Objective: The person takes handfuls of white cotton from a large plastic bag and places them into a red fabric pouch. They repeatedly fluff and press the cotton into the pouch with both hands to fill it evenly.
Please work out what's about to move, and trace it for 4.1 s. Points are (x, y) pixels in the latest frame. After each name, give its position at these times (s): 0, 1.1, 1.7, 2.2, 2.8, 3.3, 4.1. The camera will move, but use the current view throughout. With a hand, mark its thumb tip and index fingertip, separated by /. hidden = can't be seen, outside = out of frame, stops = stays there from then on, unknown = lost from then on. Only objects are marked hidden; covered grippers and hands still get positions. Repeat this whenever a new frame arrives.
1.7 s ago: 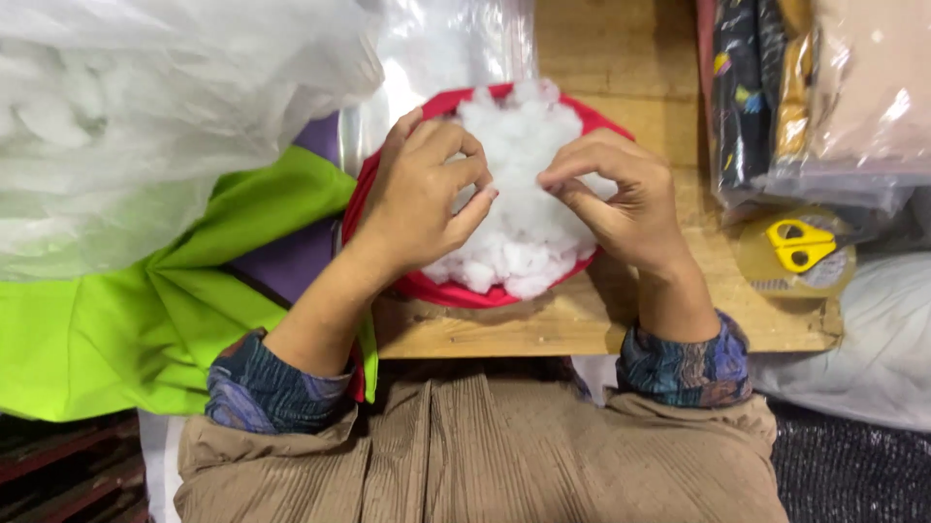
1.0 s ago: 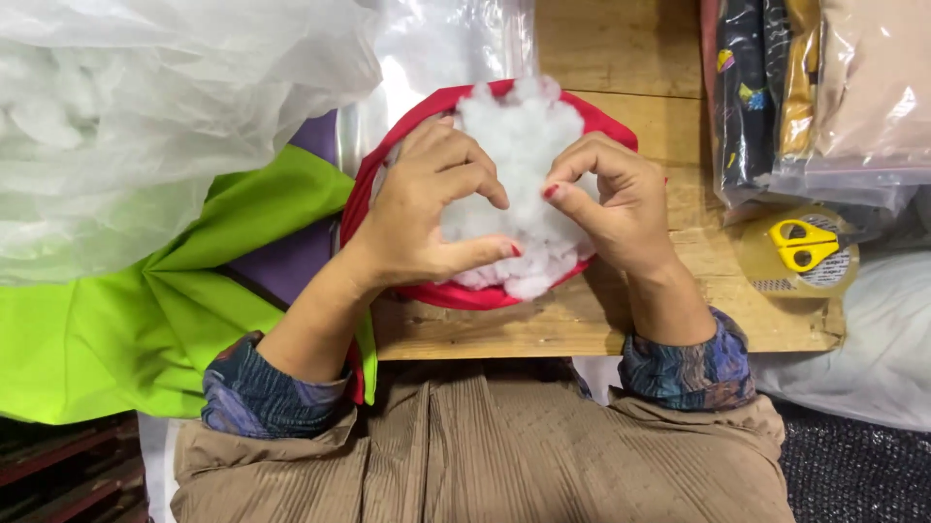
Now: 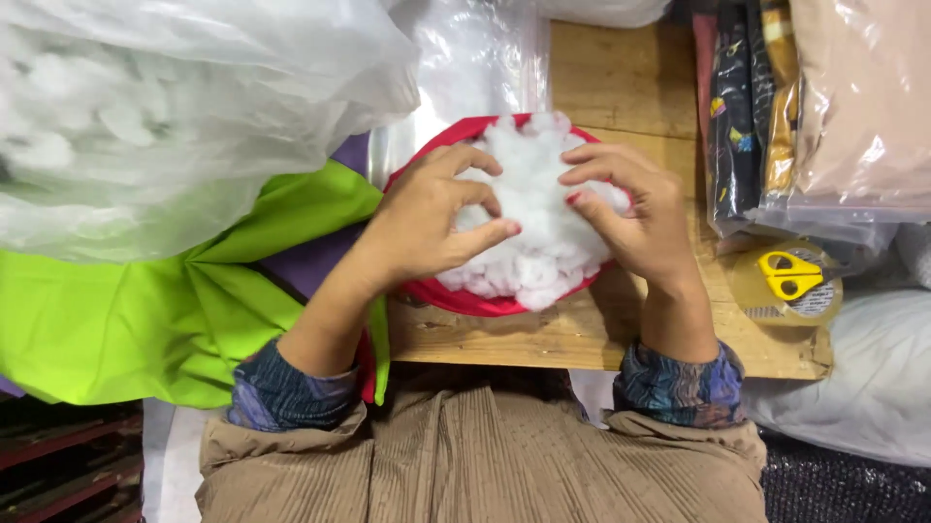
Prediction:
small white cotton tuft: hidden hidden (358, 145) (542, 136) (549, 178) (672, 120) (552, 159)
left hand: (512, 228)/(494, 221) (70, 96)/outside (309, 204)/(300, 148) (523, 161)/(531, 161) (524, 181)/(525, 182) (491, 166)/(488, 164) (531, 214)/(531, 147)
right hand: (566, 193)/(561, 178) (104, 55)/(48, 36) (390, 196)/(388, 192) (582, 147)/(581, 124) (555, 184)/(552, 177) (669, 109)/(674, 124) (586, 153)/(573, 149)

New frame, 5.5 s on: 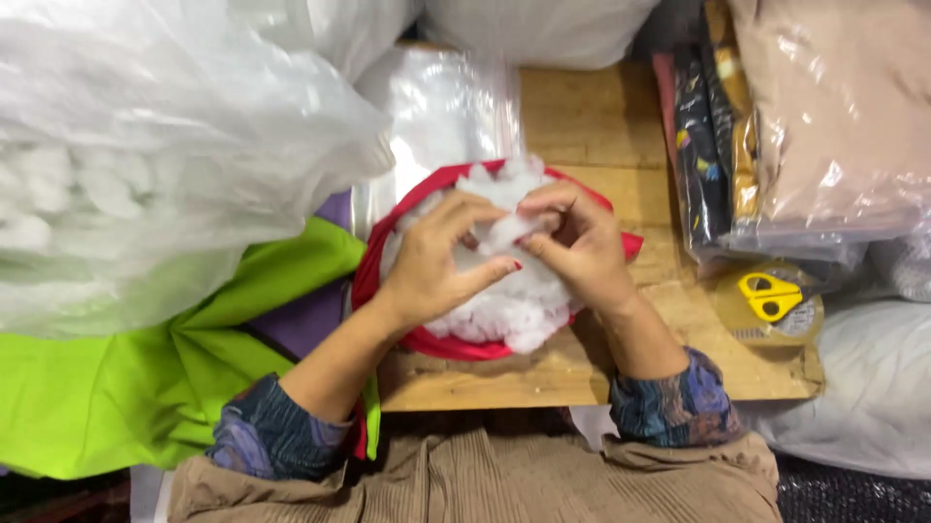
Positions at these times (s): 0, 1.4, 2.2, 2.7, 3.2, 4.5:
small white cotton tuft: (511, 230) (480, 221) hidden hidden hidden hidden
left hand: (514, 259)/(507, 217) (460, 239)/(459, 219) (517, 290)/(485, 199) (514, 289)/(502, 201) (513, 304)/(516, 230) (466, 284)/(478, 219)
right hand: (519, 237)/(527, 199) (495, 234)/(494, 224) (498, 251)/(491, 219) (568, 286)/(558, 236) (597, 215)/(588, 201) (521, 231)/(521, 189)

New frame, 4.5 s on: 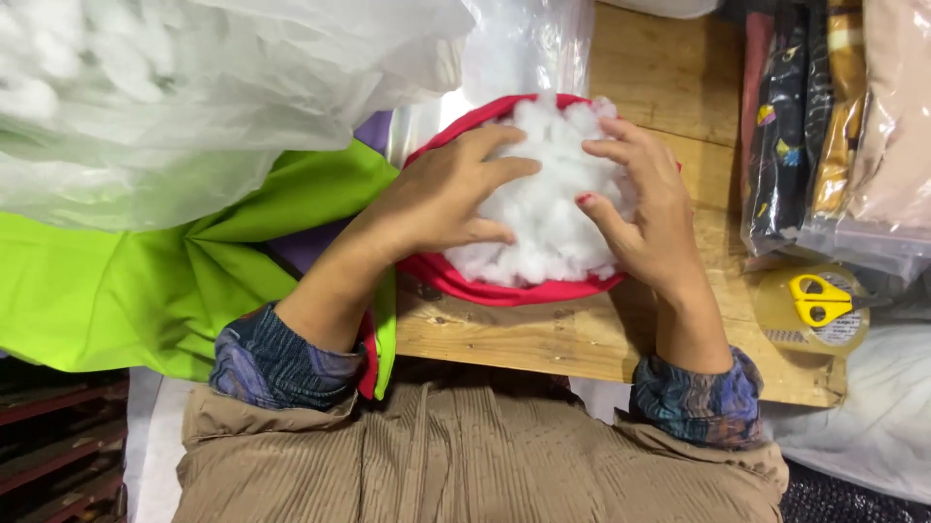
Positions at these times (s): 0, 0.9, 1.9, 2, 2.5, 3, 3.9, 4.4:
handful of white cotton: hidden hidden (225, 121) (239, 103) (100, 37) (303, 122) (540, 187) (570, 178)
left hand: (502, 242)/(527, 172) outside (180, 71)/(189, 83) (204, 55)/(203, 66) (54, 46)/(86, 54) (89, 109)/(74, 67) (536, 188)/(562, 169) (521, 207)/(528, 222)
right hand: (577, 192)/(586, 144) (95, 221)/outside (242, 181)/(254, 189) (253, 154)/(248, 157) (213, 64)/(181, 77) (314, 144)/(348, 122) (529, 237)/(553, 214) (597, 188)/(620, 132)

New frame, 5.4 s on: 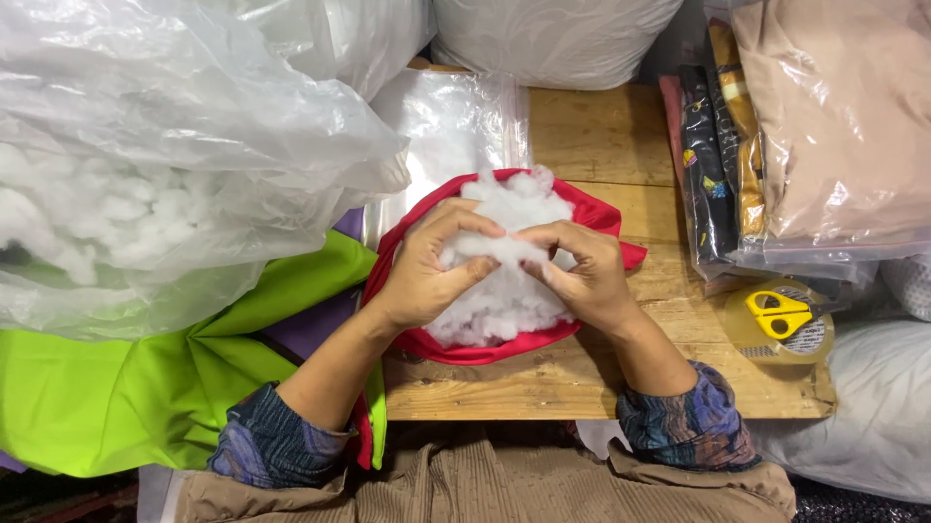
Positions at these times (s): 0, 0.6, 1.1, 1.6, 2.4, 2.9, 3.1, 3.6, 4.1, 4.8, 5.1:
handful of white cotton: (498, 251) (526, 237) (508, 273) (513, 227) (508, 264) (511, 238) (507, 264) (523, 241) (500, 249) (516, 241) (505, 220)
left hand: (497, 261)/(497, 233) (446, 245)/(453, 229) (480, 286)/(502, 215) (459, 248)/(492, 241) (503, 272)/(512, 245) (515, 274)/(501, 201) (532, 297)/(512, 220) (496, 249)/(503, 255) (500, 256)/(484, 221) (497, 249)/(497, 229) (430, 186)/(430, 181)
right hand: (514, 261)/(516, 238) (665, 212)/(646, 212) (517, 270)/(518, 253) (566, 212)/(568, 212) (516, 253)/(526, 247) (547, 224)/(562, 233) (520, 248)/(536, 250) (585, 208)/(585, 211) (540, 277)/(549, 260) (572, 221)/(587, 223) (608, 207)/(635, 208)

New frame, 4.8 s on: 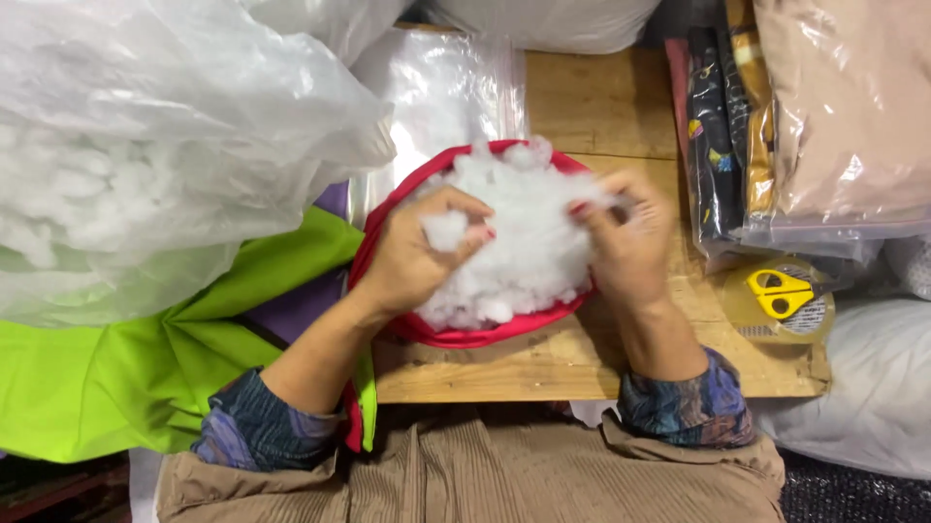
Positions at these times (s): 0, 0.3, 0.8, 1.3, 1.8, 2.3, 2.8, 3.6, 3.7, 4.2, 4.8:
handful of white cotton: (512, 221) (500, 199) (456, 196) (478, 221) (467, 213) (463, 230) (453, 212) (449, 224) (453, 225) (436, 204) (473, 246)
left hand: (492, 230)/(491, 208) (419, 161)/(420, 156) (453, 200)/(448, 160) (484, 239)/(489, 208) (464, 211)/(470, 211) (495, 225)/(493, 231) (456, 182)/(459, 193) (430, 182)/(435, 188) (436, 177)/(449, 184) (422, 183)/(429, 189) (495, 254)/(486, 243)
right hand: (572, 200)/(587, 202) (610, 185)/(639, 186) (547, 241)/(529, 198) (536, 227)/(545, 223) (727, 162)/(728, 169) (487, 270)/(506, 235) (655, 184)/(657, 168) (602, 280)/(599, 267) (550, 300)/(541, 286) (688, 207)/(686, 184) (573, 196)/(563, 168)

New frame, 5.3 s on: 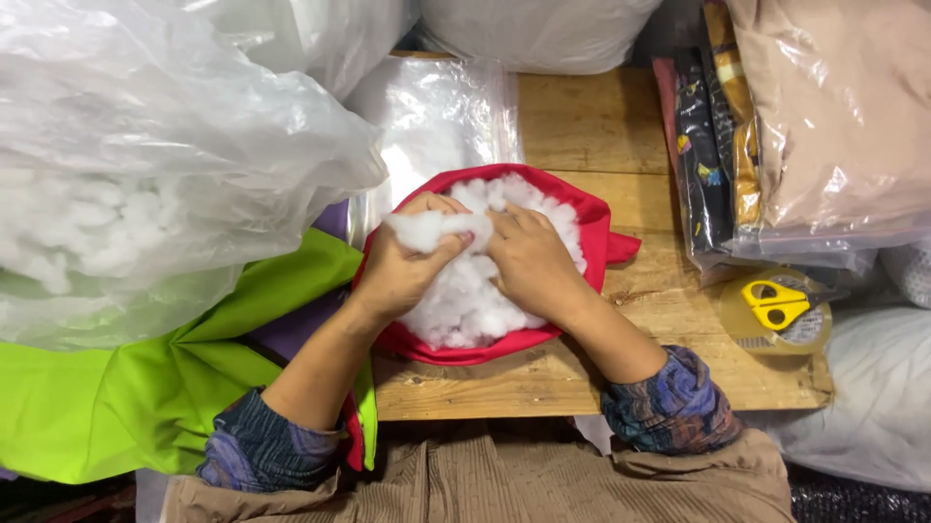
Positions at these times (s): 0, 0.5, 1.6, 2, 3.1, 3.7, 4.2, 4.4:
handful of white cotton: (439, 230) (447, 224) (489, 229) (482, 259) (486, 279) (526, 224) (504, 234) (520, 233)
left hand: (464, 236)/(453, 232) (458, 221)/(451, 207) (459, 247)/(461, 212) (507, 294)/(494, 232) (495, 279)/(495, 268) (467, 248)/(478, 241) (469, 253)/(467, 204) (476, 260)/(479, 239)
right hand: (492, 276)/(484, 240) (462, 308)/(471, 275) (589, 226)/(589, 226) (493, 259)/(517, 265) (492, 294)/(497, 261) (607, 198)/(600, 205) (544, 246)/(583, 225) (589, 224)/(631, 222)

